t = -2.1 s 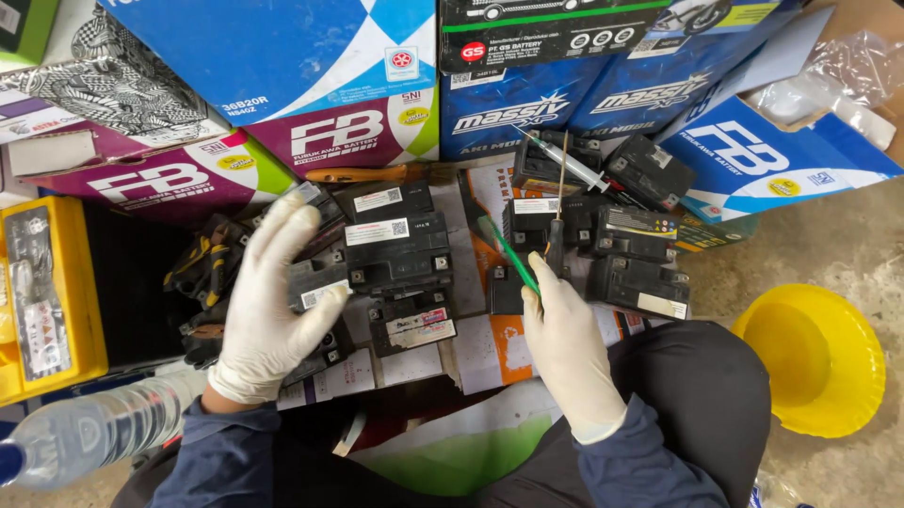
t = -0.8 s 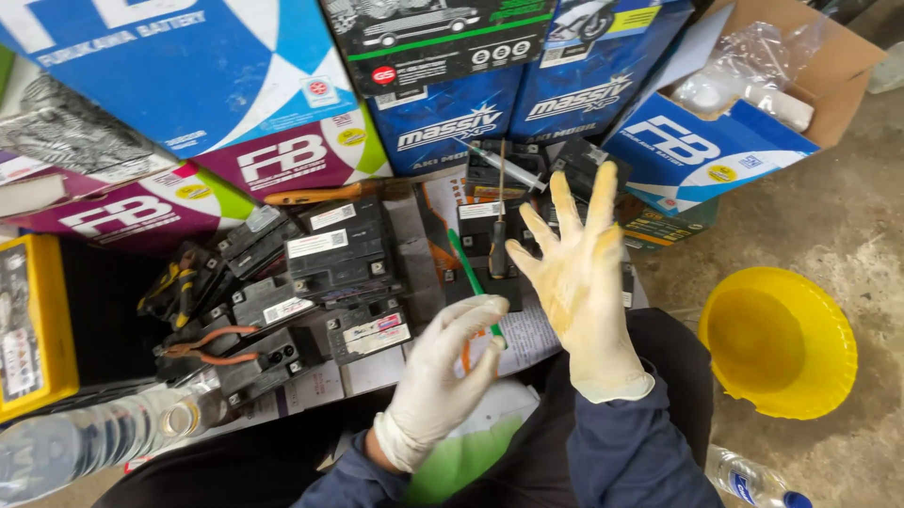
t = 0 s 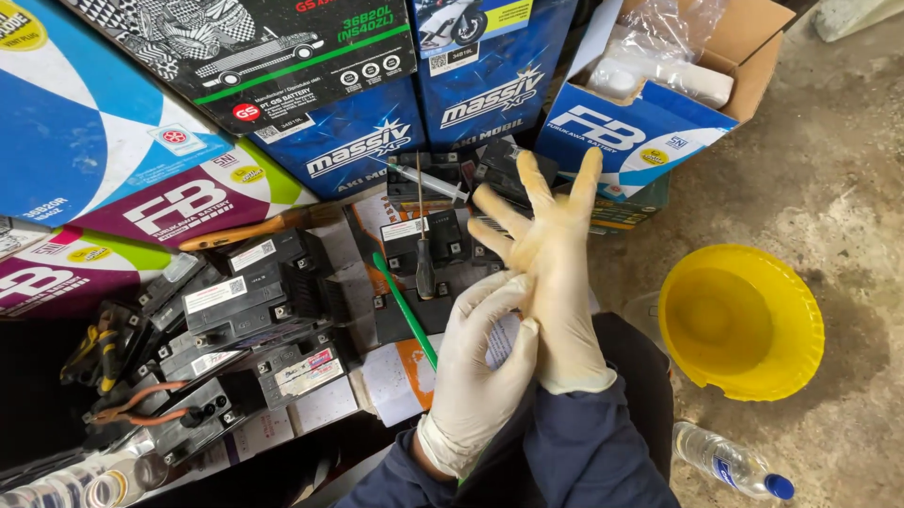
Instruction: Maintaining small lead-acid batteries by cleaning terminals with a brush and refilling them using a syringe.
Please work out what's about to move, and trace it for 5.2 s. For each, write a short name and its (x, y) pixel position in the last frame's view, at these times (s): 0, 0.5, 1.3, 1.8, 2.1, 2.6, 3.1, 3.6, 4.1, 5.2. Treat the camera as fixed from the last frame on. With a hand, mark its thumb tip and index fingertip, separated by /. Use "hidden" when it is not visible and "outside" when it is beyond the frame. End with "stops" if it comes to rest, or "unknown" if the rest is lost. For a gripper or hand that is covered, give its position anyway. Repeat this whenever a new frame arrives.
clear plastic syringe with needle: (439, 185) (433, 181) (479, 151) (562, 138) (679, 223) (733, 328) (745, 332) (710, 330) (707, 318) (699, 317)
left hand: (528, 322)/(522, 292) (472, 324)/(432, 259) (320, 252)/(398, 202) (400, 226)/(451, 201) (591, 271)/(584, 273) (717, 375)/(730, 364) (721, 359)/(732, 351) (685, 352)/(691, 341) (698, 351)/(693, 345) (691, 338)/(692, 332)
right hand: (566, 189)/(601, 153) (447, 203)/(442, 165) (497, 166)/(477, 120) (565, 161)/(594, 100) (699, 249)/(727, 222) (748, 361)/(769, 360) (751, 343)/(763, 328) (701, 349)/(707, 351) (700, 347)/(709, 349) (678, 340)/(681, 336)

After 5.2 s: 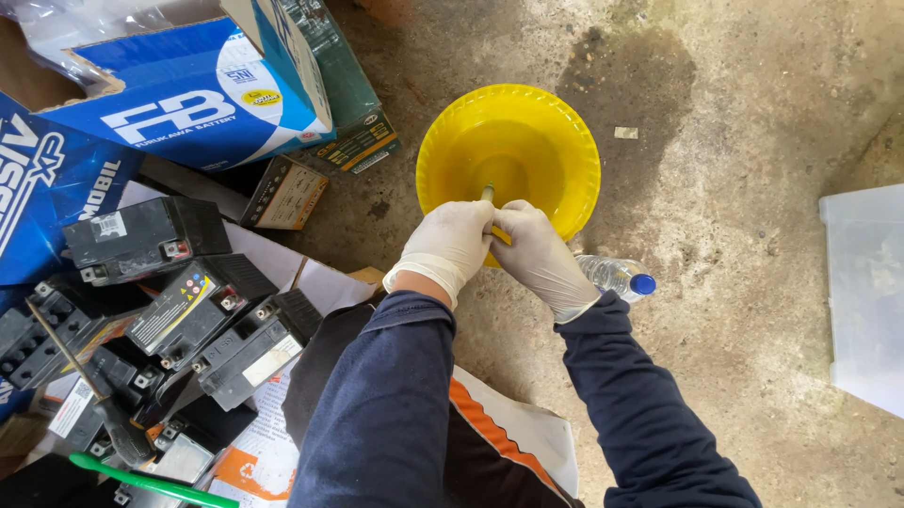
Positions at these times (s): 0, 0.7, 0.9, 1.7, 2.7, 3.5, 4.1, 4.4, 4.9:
green toothbrush: (155, 485) (155, 485) (155, 485) (155, 485) (155, 485) (155, 485) (145, 486) (150, 496) outside
clear plastic syringe with needle: (486, 203) (484, 198) (485, 200) (484, 202) (483, 209) (511, 246) (423, 286) (390, 283) (369, 299)
left hand: (486, 235)/(479, 232) (486, 238)/(479, 232) (481, 237)/(476, 232) (484, 242)/(478, 225) (492, 259)/(488, 252) (295, 413)/(271, 388) (183, 471)/(143, 446) (170, 487)/(101, 465) outside
right hand: (485, 239)/(484, 234) (490, 232)/(480, 221) (488, 234)/(487, 229) (485, 239)/(491, 240) (480, 246)/(467, 212) (520, 301)/(510, 226) (438, 299)/(418, 247) (406, 316)/(397, 273) (388, 371)/(385, 298)

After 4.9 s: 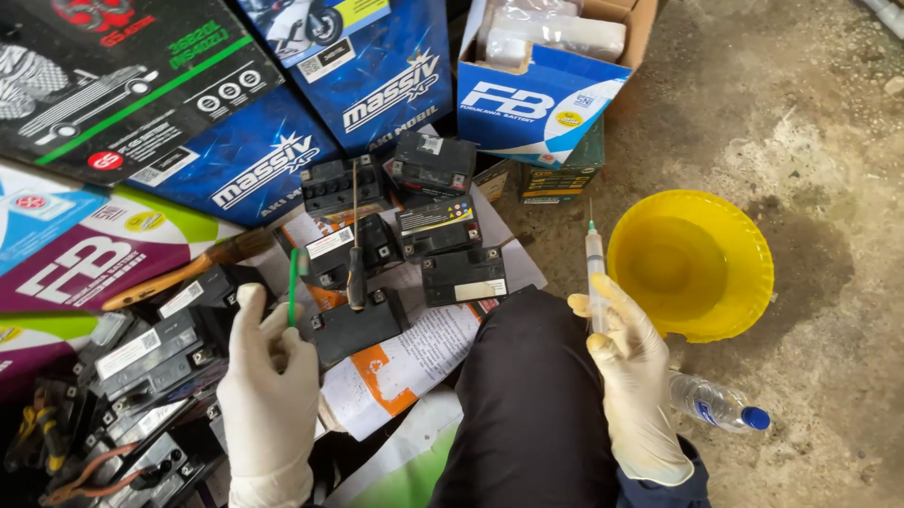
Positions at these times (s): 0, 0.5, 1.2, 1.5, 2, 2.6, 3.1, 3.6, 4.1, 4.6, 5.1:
green toothbrush: (292, 313) (501, 230) (511, 214) (510, 213) (506, 215) (504, 218) stops
clear plastic syringe with needle: (596, 275) (593, 251) (577, 248) (568, 244) (556, 245) stops
left hand: (290, 341)/(256, 292) (490, 244)/(496, 215) (500, 220)/(512, 234) (502, 223)/(512, 230) (500, 220)/(511, 220) stops
right hand: (587, 331)/(599, 283) (564, 322)/(583, 260) (564, 308)/(566, 257) (557, 306)/(560, 257) (550, 302)/(547, 254) (552, 299)/(549, 253) (544, 298)/(554, 248) (541, 296)/(552, 250) (542, 287)/(550, 251) stops

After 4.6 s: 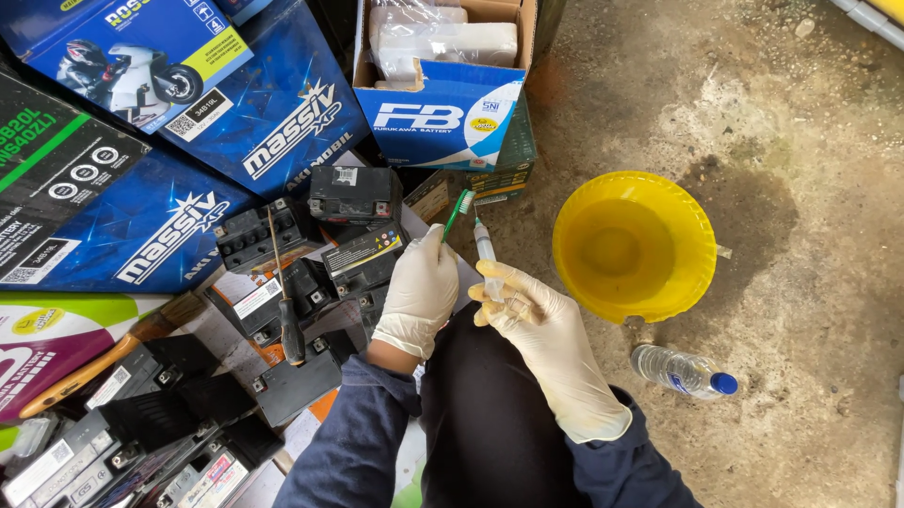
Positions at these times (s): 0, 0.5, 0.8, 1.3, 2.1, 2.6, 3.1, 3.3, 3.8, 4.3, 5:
green toothbrush: (439, 243) (439, 244) (439, 244) (440, 244) (440, 243) (443, 245) (411, 247) (339, 297) (264, 420) (253, 440) outside
clear plastic syringe with needle: (487, 260) (487, 259) (486, 262) (486, 266) (487, 265) (493, 265) (459, 266) (404, 289) (340, 287) (360, 268) (346, 285)
left hand: (441, 245)/(445, 229) (441, 243)/(445, 230) (442, 243)/(443, 228) (442, 240)/(445, 230) (438, 243)/(447, 240) (439, 245)/(448, 237) (415, 250)/(417, 225) (336, 311)/(335, 270) (257, 428)/(285, 399) (243, 441)/(259, 399) outside/(189, 507)
right hand: (482, 307)/(483, 262) (482, 312)/(486, 266) (482, 311)/(483, 272) (480, 315)/(479, 277) (479, 308)/(481, 277) (485, 298)/(487, 273) (457, 320)/(457, 279) (412, 345)/(394, 312) (360, 328)/(345, 306) (363, 323)/(360, 291) outside/(193, 454)

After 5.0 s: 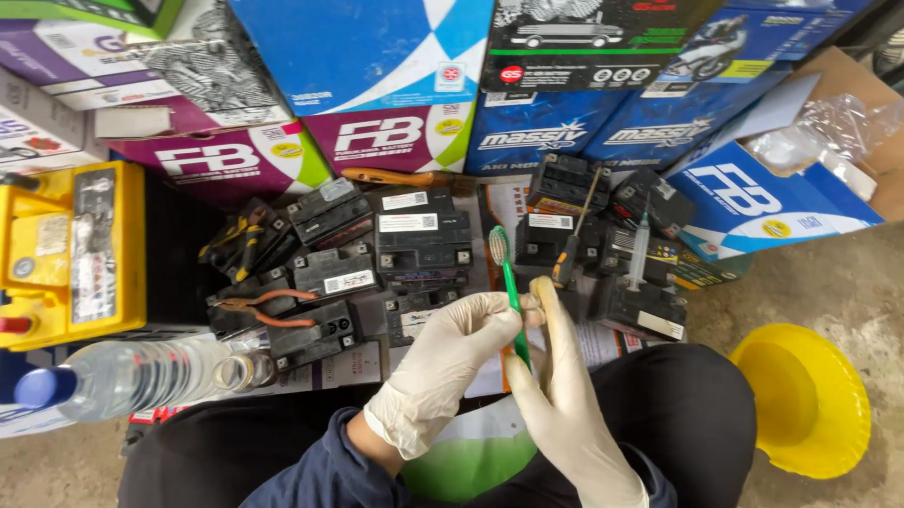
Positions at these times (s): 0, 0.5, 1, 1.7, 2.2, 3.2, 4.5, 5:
green toothbrush: (514, 302) (518, 303) (471, 282) (472, 276) (464, 276) (436, 268) (496, 282) (431, 294)
left hand: (520, 314)/(539, 318) (453, 312)/(459, 277) (408, 280)/(384, 198) (413, 284)/(393, 211) (415, 287)/(395, 215) (385, 248)/(394, 216) stops
right hand: (512, 358)/(544, 286) (522, 325)/(508, 283) (481, 303)/(473, 256) (481, 304)/(477, 254) (479, 315)/(468, 261) (453, 305)/(439, 253) (513, 317)/(500, 267) (449, 330)/(434, 289)

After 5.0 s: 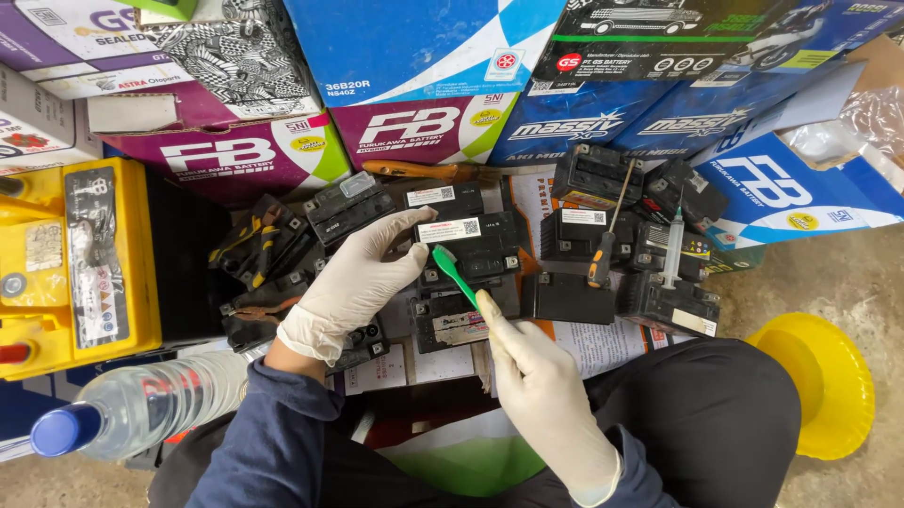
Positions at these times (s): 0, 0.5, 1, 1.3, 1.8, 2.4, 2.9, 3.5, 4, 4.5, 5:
green toothbrush: (477, 302) (482, 323) (488, 324) (489, 320) (465, 335) (474, 322) (492, 318) (518, 299) (502, 291) (504, 300) (486, 312)
right hand: (496, 339)/(484, 297) (500, 354)/(488, 317) (509, 355)/(494, 320) (509, 351)/(496, 316) (485, 353)/(471, 327) (505, 340)/(481, 316) (526, 352)/(501, 317) (535, 332)/(528, 297) (513, 332)/(511, 287) (519, 337)/(514, 297) (513, 333)/(496, 309)

